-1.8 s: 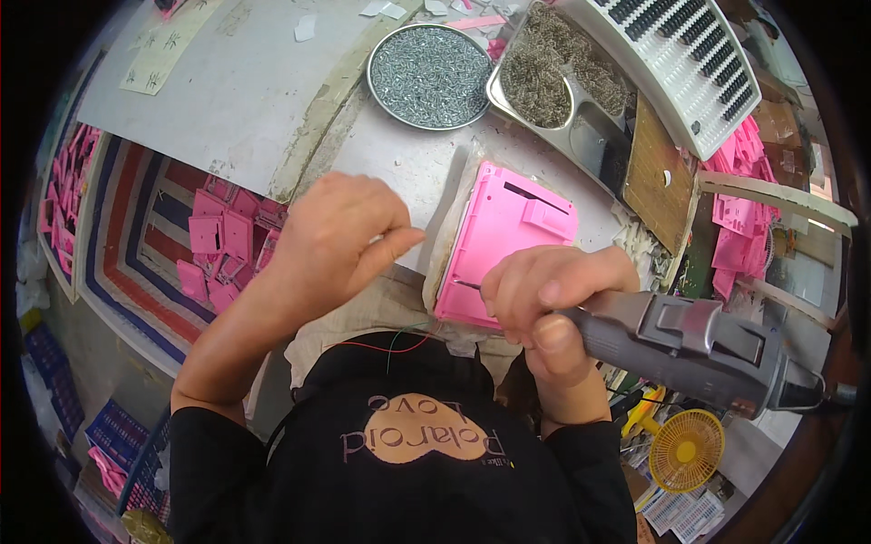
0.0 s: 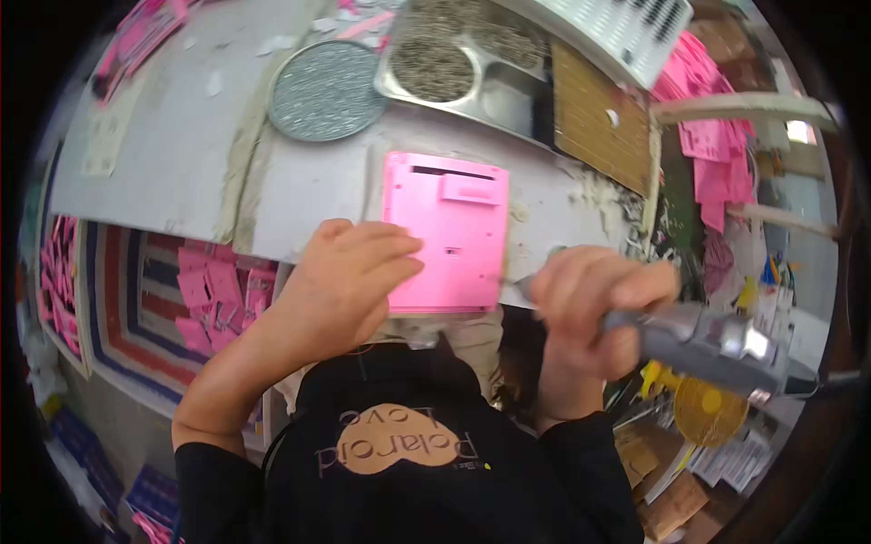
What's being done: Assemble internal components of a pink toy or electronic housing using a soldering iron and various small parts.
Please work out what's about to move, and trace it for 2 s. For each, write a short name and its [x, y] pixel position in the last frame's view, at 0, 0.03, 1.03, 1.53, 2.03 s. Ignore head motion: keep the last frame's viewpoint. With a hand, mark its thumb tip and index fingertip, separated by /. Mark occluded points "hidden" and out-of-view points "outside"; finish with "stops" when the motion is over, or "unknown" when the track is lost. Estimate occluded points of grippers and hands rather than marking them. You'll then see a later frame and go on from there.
pink plastic toy housing: [444, 233] [444, 233] [438, 237] [131, 314] hidden
gray electric screwdriver: [680, 340] [687, 324] [678, 325] [720, 265] [714, 232]
left hand: [377, 291]/[413, 262] [388, 284]/[424, 256] [437, 216]/[450, 180] [140, 322]/[144, 326] [112, 157]/[105, 157]
right hand: [598, 356]/[617, 298] [620, 336]/[632, 283] [603, 297]/[608, 271] [712, 258]/[707, 226] [680, 215]/[672, 186]

